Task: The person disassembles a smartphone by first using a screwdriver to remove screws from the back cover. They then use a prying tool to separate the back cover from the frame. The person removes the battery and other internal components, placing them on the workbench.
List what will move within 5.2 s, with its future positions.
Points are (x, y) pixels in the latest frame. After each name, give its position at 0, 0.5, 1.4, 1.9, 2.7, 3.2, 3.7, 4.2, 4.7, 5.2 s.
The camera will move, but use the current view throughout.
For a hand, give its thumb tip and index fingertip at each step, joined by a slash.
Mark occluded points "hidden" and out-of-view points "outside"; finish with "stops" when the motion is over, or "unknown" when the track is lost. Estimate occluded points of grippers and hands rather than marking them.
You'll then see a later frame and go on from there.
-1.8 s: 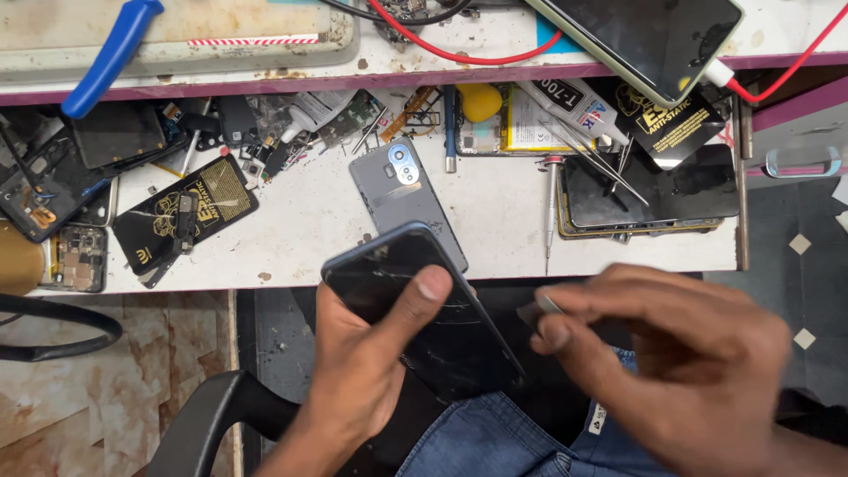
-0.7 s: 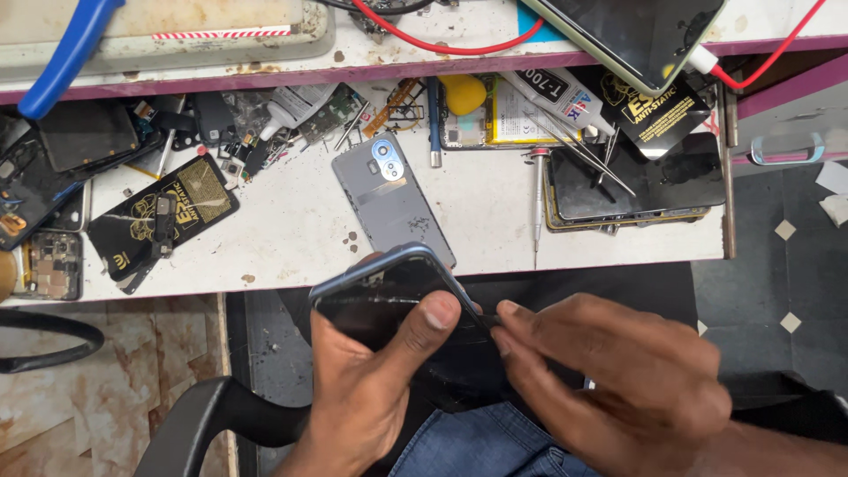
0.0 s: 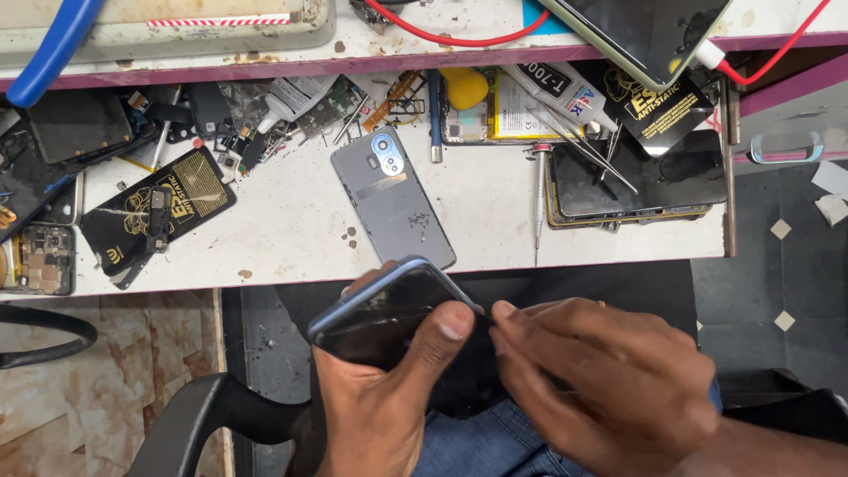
blue smartphone with cracked screen: (413, 338) (416, 329) (398, 332) (406, 324) (401, 333) (390, 326) (366, 316) (359, 307) (340, 295) (339, 296)
small thin metal prying blade: (485, 317) (503, 312) (471, 320) (507, 329) (504, 349) (511, 353) (496, 357) (499, 342) stops
left hand: (470, 319)/(454, 304) (418, 284)/(426, 291) (417, 292)/(409, 285) (396, 268)/(404, 269) (393, 283)/(407, 281) (354, 279)/(378, 260) (344, 271)/(364, 264) (322, 255)/(340, 250) (324, 275)/(338, 247) (271, 236)/(289, 222)
right hand: (496, 329)/(512, 317) (516, 325)/(514, 282) (487, 342)/(493, 329) (521, 347)/(508, 311) (511, 350)/(514, 316) (533, 363)/(519, 338) (503, 357)/(517, 340) (516, 357)/(503, 337) (494, 363)/(502, 335) (523, 354)/(511, 339)

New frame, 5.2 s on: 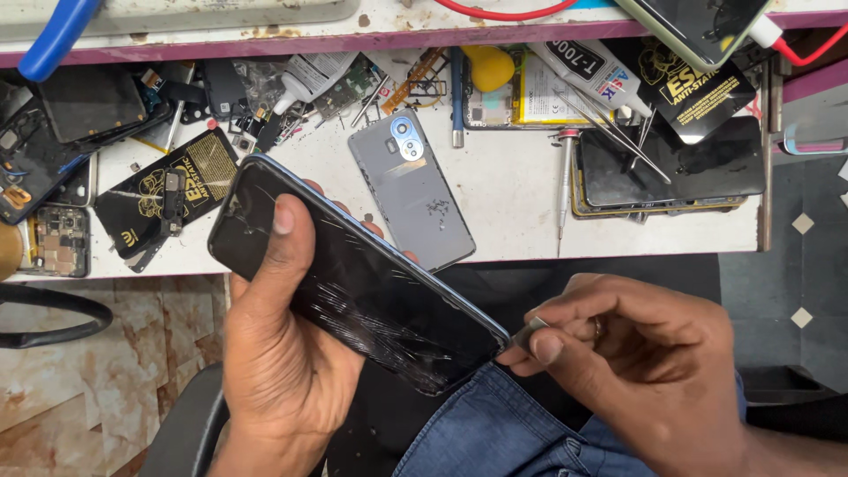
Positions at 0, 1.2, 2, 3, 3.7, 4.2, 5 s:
blue smartphone with cracked screen: (358, 276) (353, 287) (401, 260) (542, 355) (507, 341) (502, 350) (520, 349)
small thin metal prying blade: (529, 331) (515, 326) hidden (649, 265) (574, 319) (559, 312) (598, 313)
left hand: (287, 210)/(306, 195) (303, 238)/(305, 191) (253, 201)/(312, 166) (565, 373)/(538, 352) (548, 354)/(528, 327) (550, 347)/(527, 335) (556, 368)/(526, 339)
right hand: (549, 342)/(536, 327) (523, 328)/(537, 314) (522, 333)/(535, 341) (684, 279)/(659, 234) (594, 332)/(591, 298) (578, 332)/(571, 296) (631, 318)/(607, 295)

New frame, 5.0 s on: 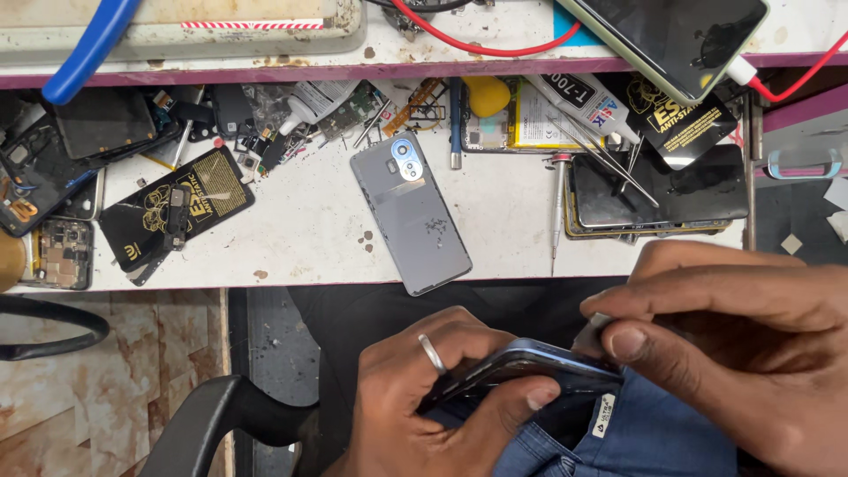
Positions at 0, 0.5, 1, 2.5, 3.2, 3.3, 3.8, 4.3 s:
blue smartphone with cracked screen: (517, 371) (493, 364) (493, 364) (471, 365) (460, 358) (454, 354) (457, 361) (444, 348)
small thin metal prying blade: (591, 337) (565, 337) (592, 330) (545, 339) (537, 346) (535, 347) (530, 352) (523, 359)
left hand: (550, 390)/(522, 361) (530, 357)/(503, 347) (518, 357)/(490, 348) (532, 363)/(512, 357) (510, 344)/(490, 337) (512, 346)/(487, 344) (459, 309)/(450, 313) (425, 291)/(425, 289)
right hand: (621, 341)/(599, 319) (586, 377)/(578, 354) (612, 338)/(596, 316) (559, 358)/(585, 342) (540, 357)/(554, 336) (543, 361)/(561, 336) (531, 371)/(530, 363) (527, 373)/(516, 367)

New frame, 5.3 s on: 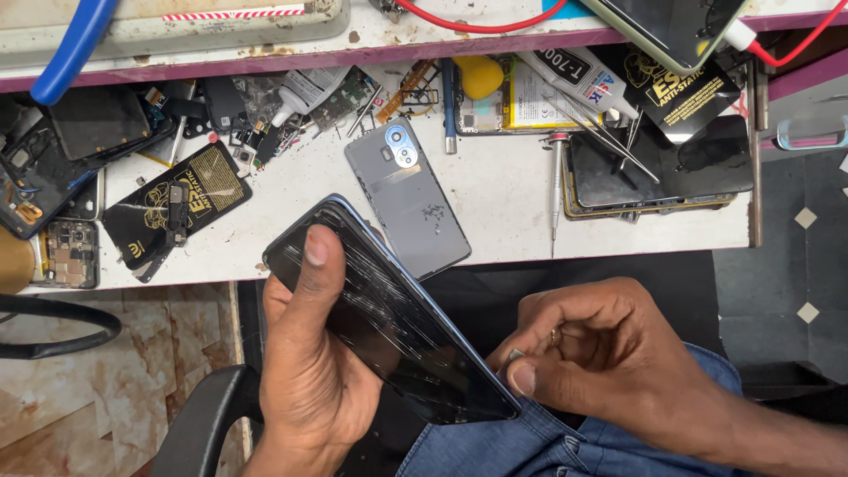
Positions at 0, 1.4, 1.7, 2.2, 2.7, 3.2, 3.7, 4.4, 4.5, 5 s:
blue smartphone with cracked screen: (391, 311) (462, 261) (544, 265) (560, 347) (576, 386) (565, 388) (592, 401) (545, 354) (536, 353) (409, 349)
small thin metal prying blade: (510, 363) (624, 251) (727, 192) (618, 302) (628, 348) (635, 357) (637, 363) hidden hidden hidden
left hand: (314, 240)/(352, 220) (365, 229)/(392, 209) (476, 297)/(461, 277) (566, 372)/(545, 330) (564, 405)/(546, 367) (563, 406)/(543, 369) (571, 421)/(549, 384) (552, 370)/(539, 334) (540, 365)/(527, 329) (432, 347)/(406, 304)
right hand: (519, 374)/(505, 375) (637, 228)/(618, 225) (751, 170)/(713, 178) (646, 263)/(612, 283) (658, 355)/(638, 337) (660, 372)/(641, 345) (654, 364)/(632, 363) (612, 323)/(625, 312) (601, 319)/(620, 315) (558, 240)/(565, 273)

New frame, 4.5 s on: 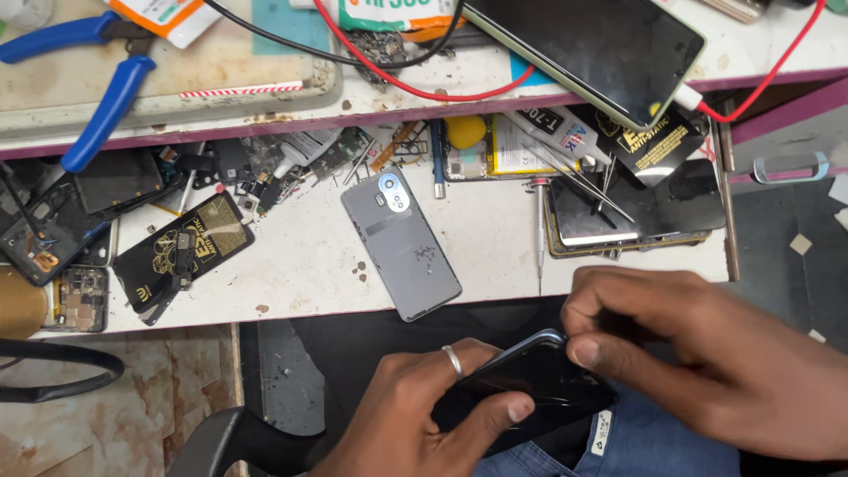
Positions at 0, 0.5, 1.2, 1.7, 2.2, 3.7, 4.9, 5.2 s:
blue smartphone with cracked screen: (523, 391) (408, 388) (381, 391) (435, 384) (465, 396) (456, 395) (449, 387) (446, 385)
small thin metal prying blade: hidden hidden hidden (521, 315) (542, 333) (519, 349) (505, 347) (500, 355)
SIM card tray: hidden (511, 309) (389, 245) stops
left hand: (526, 402)/(516, 367) (429, 386)/(404, 343) (400, 402)/(388, 366) (424, 354)/(453, 296) (466, 353)/(483, 319) (503, 404)/(474, 374) (495, 392)/(472, 370) (490, 390)/(467, 362)
right hand: (586, 356)/(604, 351) (542, 281)/(552, 311) (419, 225)/(418, 222) (543, 321)/(517, 294) (561, 340)/(540, 297) (537, 356)/(545, 343) (522, 340)/(550, 338) (501, 340)/(521, 340)

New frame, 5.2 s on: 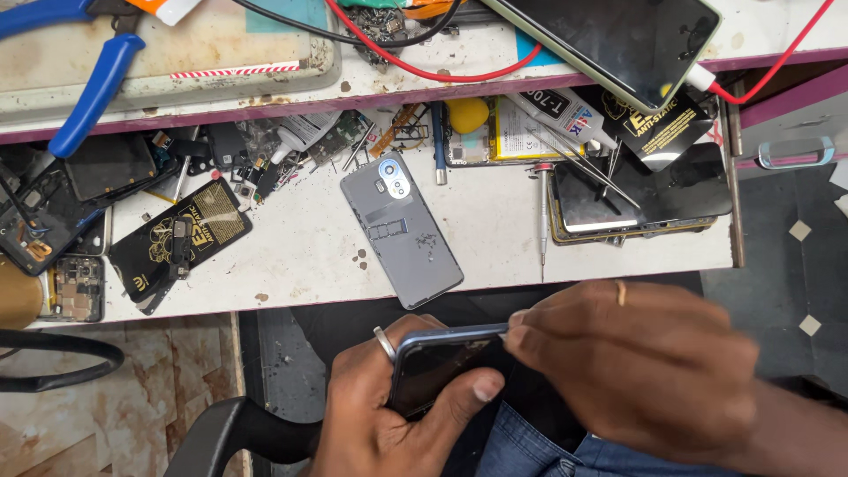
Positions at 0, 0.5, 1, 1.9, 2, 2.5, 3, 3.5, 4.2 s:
blue smartphone with cracked screen: (448, 370) (472, 379) (483, 403) (490, 407) (494, 406) (494, 402) (485, 395) (477, 384) (450, 354)
small thin metal prying blade: (506, 337) (545, 337) (516, 371) (505, 379) (509, 376) hidden hidden hidden hidden
left hand: (493, 374)/(469, 346) (511, 414)/(483, 372) (530, 434)/(499, 402) (539, 442)/(521, 383) (534, 442)/(518, 386) (527, 428)/(503, 395) (527, 426)/(504, 366) (524, 423)/(485, 389) (415, 271)/(457, 283)
right hand: (506, 321)/(527, 321) (564, 339)/(551, 325) (544, 379)/(529, 355) (532, 393)/(520, 356) (523, 388)/(520, 353) (510, 381)/(521, 366) (514, 386)/(512, 361) (508, 408)/(508, 377) (513, 329)/(510, 304)

